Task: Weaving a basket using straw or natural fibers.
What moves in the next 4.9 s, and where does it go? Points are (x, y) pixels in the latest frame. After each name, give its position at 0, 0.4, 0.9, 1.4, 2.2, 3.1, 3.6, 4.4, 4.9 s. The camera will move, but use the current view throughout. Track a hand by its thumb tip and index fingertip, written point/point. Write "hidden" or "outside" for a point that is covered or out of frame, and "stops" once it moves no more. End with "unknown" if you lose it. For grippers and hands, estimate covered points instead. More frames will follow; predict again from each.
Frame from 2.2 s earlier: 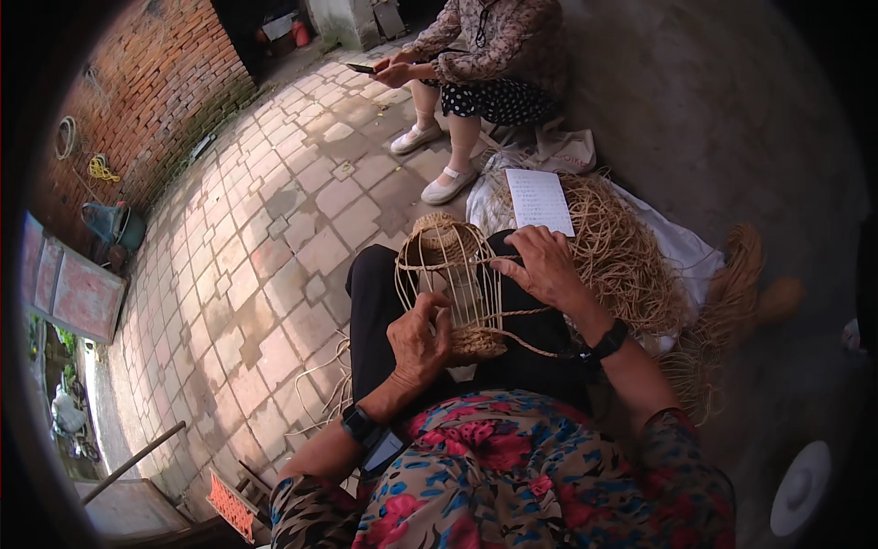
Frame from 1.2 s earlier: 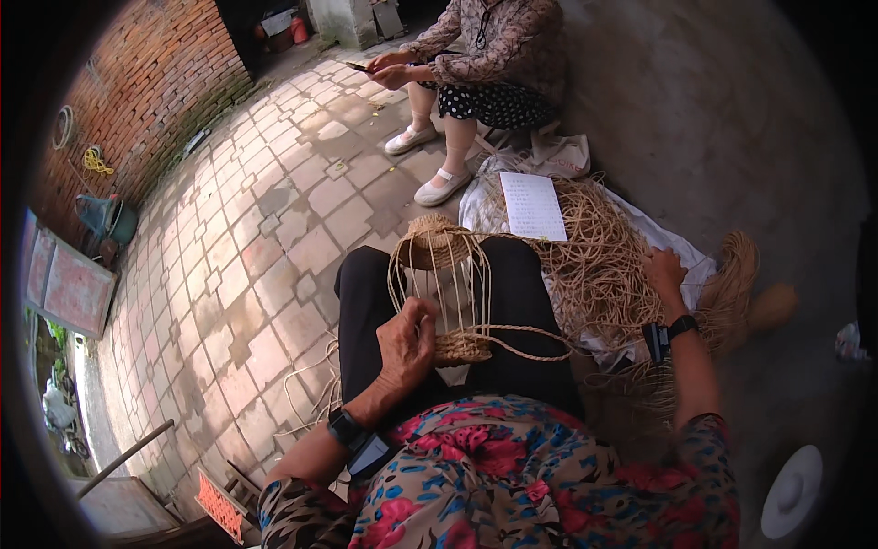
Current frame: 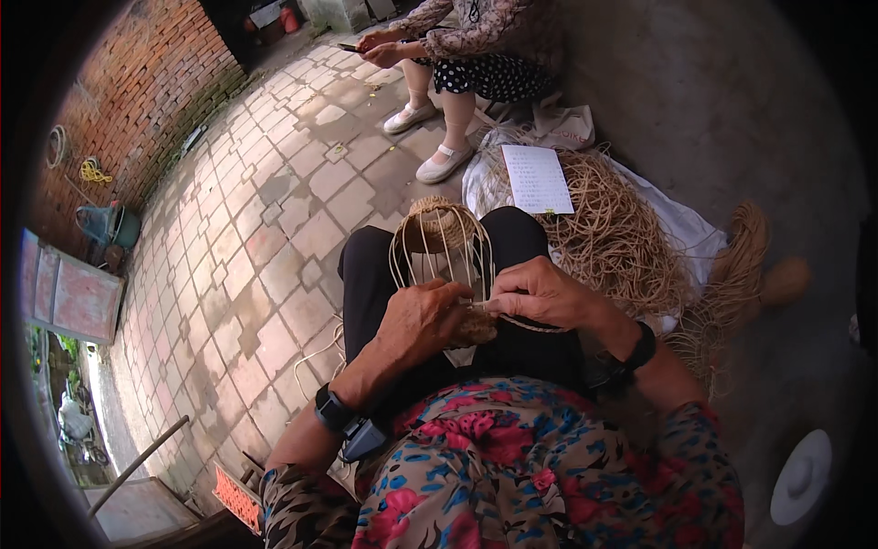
twisted straw cord: (491, 303) (509, 277) (481, 220) (480, 250) (465, 225) (522, 265) (462, 220) (526, 261) (530, 245)
left hand: (462, 309)/(467, 296) (460, 313)/(462, 302) (441, 308)/(454, 289) (445, 301)/(447, 280) (461, 304)/(459, 295) (471, 310)/(466, 304) (473, 299)/(477, 291) (484, 332)/(462, 315) (477, 317)/(461, 314)
right hand: (493, 307)/(496, 307) (532, 275)/(510, 275) (457, 262)/(456, 257) (509, 277)/(487, 260) (470, 234)/(466, 230) (541, 278)/(544, 283) (470, 245)/(473, 242) (542, 261)/(542, 258) (560, 248)/(571, 226)

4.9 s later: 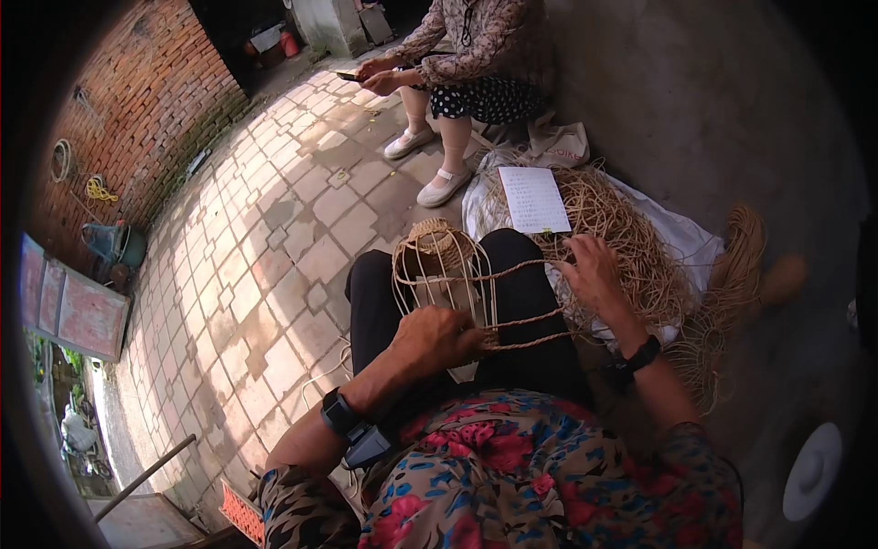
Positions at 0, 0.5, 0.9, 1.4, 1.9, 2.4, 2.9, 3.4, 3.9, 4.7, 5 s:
twisted straw cord: (528, 264) (527, 274) (539, 265) (503, 307) (512, 308) (478, 238) (512, 267) (463, 250) (526, 259) (499, 323) (497, 316)
left hand: (477, 335)/(462, 332) (477, 335)/(466, 331) (471, 332)/(467, 329) (450, 331)/(448, 338) (435, 313)/(428, 306) (460, 320)/(453, 317) (470, 305)/(470, 293) (459, 302)/(462, 293) (426, 317)/(423, 306) (448, 302)/(454, 296) (443, 316)/(440, 313)
right hand: (557, 265)/(567, 244) (610, 262)/(621, 256) (601, 260)/(606, 257) (514, 338)/(512, 320) (521, 297)/(513, 303) (461, 283)/(459, 268) (530, 302)/(533, 303) (473, 274)/(474, 269) (588, 263)/(584, 250) (511, 333)/(515, 337) (510, 320)/(501, 330)

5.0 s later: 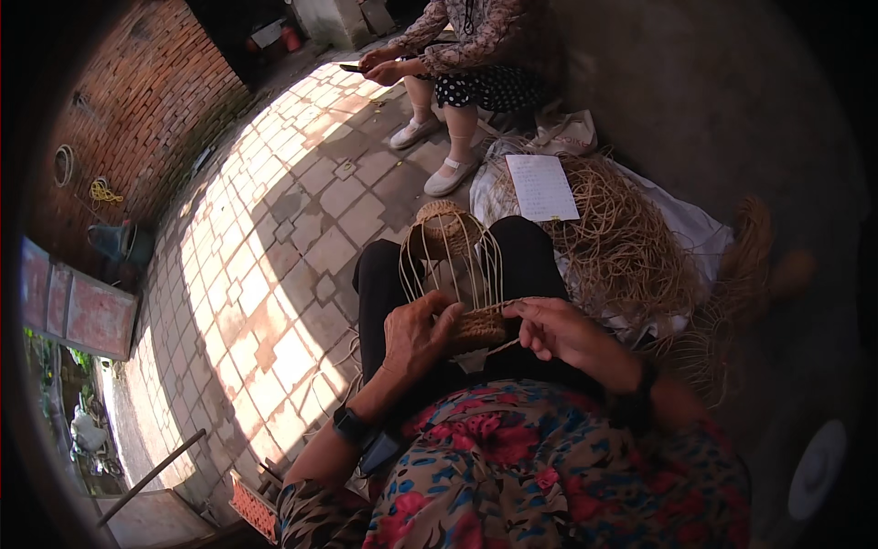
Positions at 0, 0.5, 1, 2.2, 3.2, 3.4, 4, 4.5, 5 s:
twisted straw cord: (505, 305) (496, 235) (517, 259) (550, 236) (505, 230) (483, 224) (501, 259) (499, 242) (479, 262)
left hand: (451, 305)/(448, 303) (461, 314)/(447, 316) (486, 306)/(484, 290) (436, 303)/(434, 296) (489, 301)/(472, 305) (483, 306)/(469, 308) (471, 337)/(449, 313) (476, 287)/(477, 274) (443, 293)/(442, 287)
right hand: (518, 309)/(509, 319) (472, 280)/(468, 267) (532, 281)/(537, 279) (657, 248)/(655, 245) (489, 266)/(490, 259) (482, 273)/(482, 264) (523, 276)/(511, 272) (507, 236)/(508, 239) (490, 268)/(484, 251)

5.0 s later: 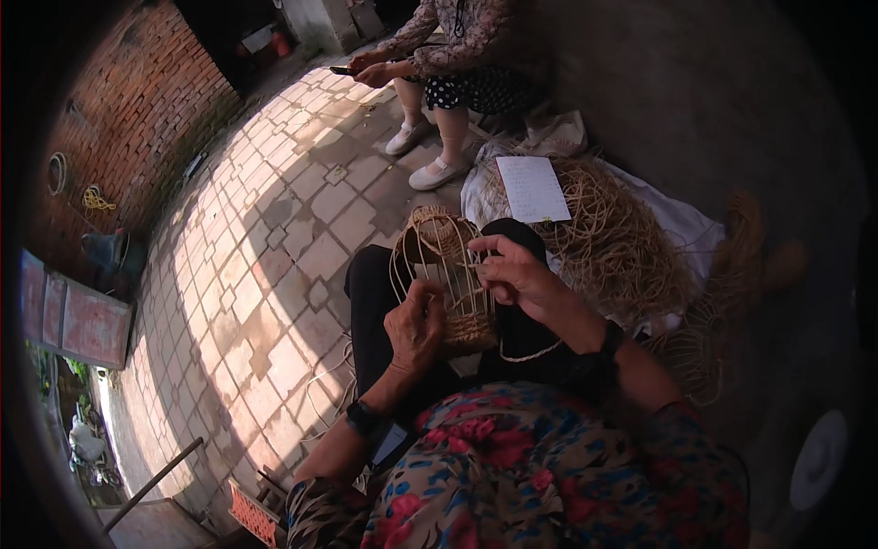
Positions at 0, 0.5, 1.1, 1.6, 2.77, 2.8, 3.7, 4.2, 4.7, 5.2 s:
partly woven straw basket: (444, 280) (449, 287) (445, 287) (448, 283) (441, 274) (441, 275) (440, 271) (443, 288) (444, 298) (447, 295)
twisted straw cord: (469, 266) (546, 291) (491, 300) (485, 323) (488, 272) (482, 273) (498, 260) (520, 251) (506, 252) (341, 315)
left hand: (434, 299)/(433, 292) (410, 304)/(412, 302) (452, 343)/(433, 319) (448, 302)/(456, 289) (449, 315)/(442, 316) (449, 315)/(442, 316) (466, 316)/(471, 295) (452, 326)/(451, 306) (450, 257)/(461, 237) (227, 311)/(219, 319)
right hand: (481, 272)/(474, 255) (681, 242)/(683, 254) (499, 304)/(502, 301) (493, 330)/(494, 318) (496, 264)/(486, 265) (488, 261)/(479, 262) (512, 275)/(514, 272) (468, 282)/(472, 270) (481, 305)/(479, 294) (510, 292)/(509, 279)

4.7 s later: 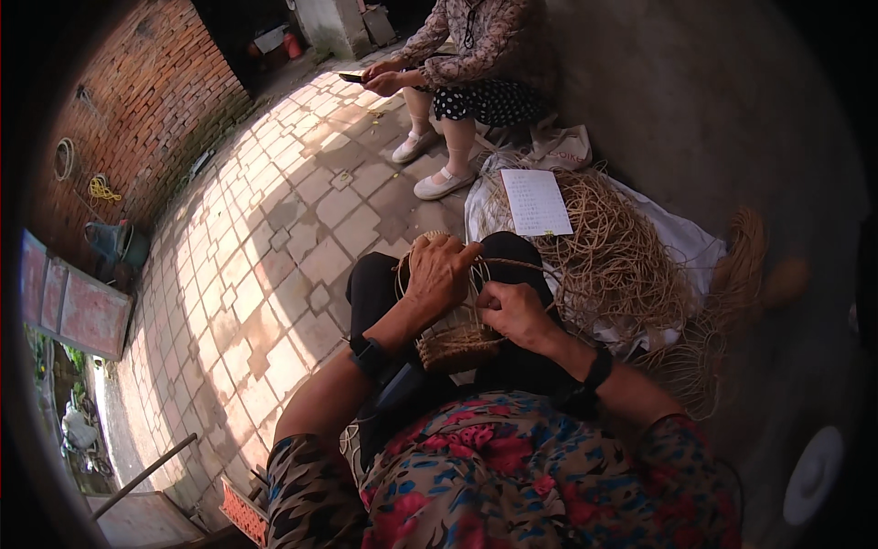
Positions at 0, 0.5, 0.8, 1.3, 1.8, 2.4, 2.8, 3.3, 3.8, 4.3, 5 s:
partly woven straw basket: (447, 305) (451, 301) (448, 302) (447, 295) (449, 302) (446, 299) (453, 303) (450, 303) (449, 305) (448, 287) (446, 286)
twisted straw cord: (510, 262) (345, 317) (373, 286) (443, 301) (518, 281) (520, 272) (541, 288) (537, 285) (494, 338) (536, 304) (504, 292)
left hand: (456, 265)/(466, 245) (232, 307)/(223, 314) (436, 334)/(428, 313) (481, 352)/(469, 325) (442, 330)/(439, 315) (461, 335)/(462, 327) (418, 319)/(420, 312) (401, 309)/(406, 303) (456, 301)/(465, 282) (424, 304)/(428, 299) (456, 328)/(451, 321)
right hand: (483, 313)/(482, 302) (513, 302)/(512, 289) (501, 309)/(501, 304) (486, 305)/(490, 290) (545, 284)/(552, 279) (552, 269)/(556, 255) (631, 281)/(639, 279) (592, 284)/(599, 279) (501, 347)/(503, 336) (529, 312)/(496, 311) (519, 277)/(511, 285)

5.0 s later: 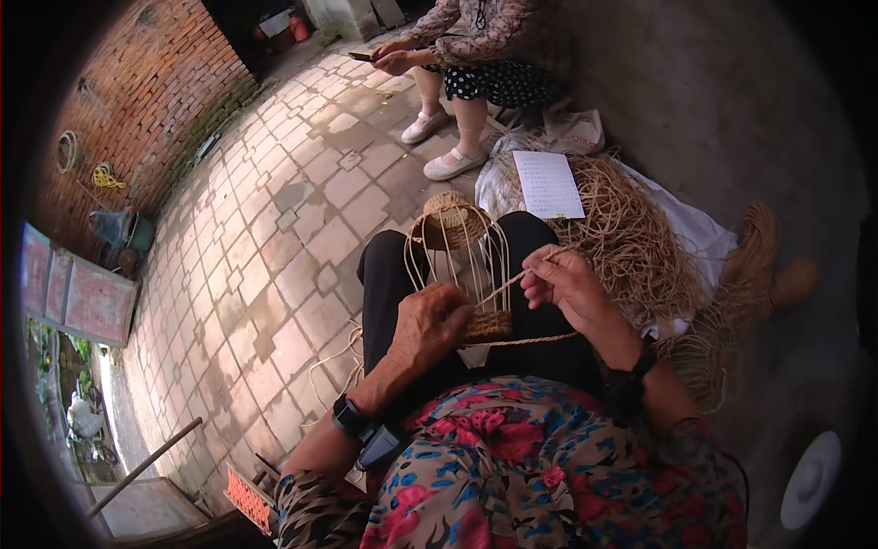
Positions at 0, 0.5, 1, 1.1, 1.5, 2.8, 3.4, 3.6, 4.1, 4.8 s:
twisted straw cord: (519, 276) (506, 236) (518, 244) (495, 237) (478, 216) (549, 240) (520, 273) (500, 232) (487, 206) (525, 241)
left hand: (468, 311)/(463, 303) (468, 307)/(461, 292) (477, 306)/(491, 283) (478, 304)/(488, 281) (467, 303)/(456, 285) (493, 302)/(495, 287) (470, 295)/(458, 296) (475, 297)/(459, 298) (471, 306)/(458, 306) (491, 302)/(489, 294)
right hand: (534, 260)/(525, 269) (471, 269)/(470, 257) (534, 256)/(535, 260) (507, 247)/(508, 249) (489, 248)/(489, 241) (619, 250)/(625, 253) (532, 282)/(513, 286) (493, 245)/(488, 246) (474, 262)/(470, 246) (538, 264)/(536, 269)

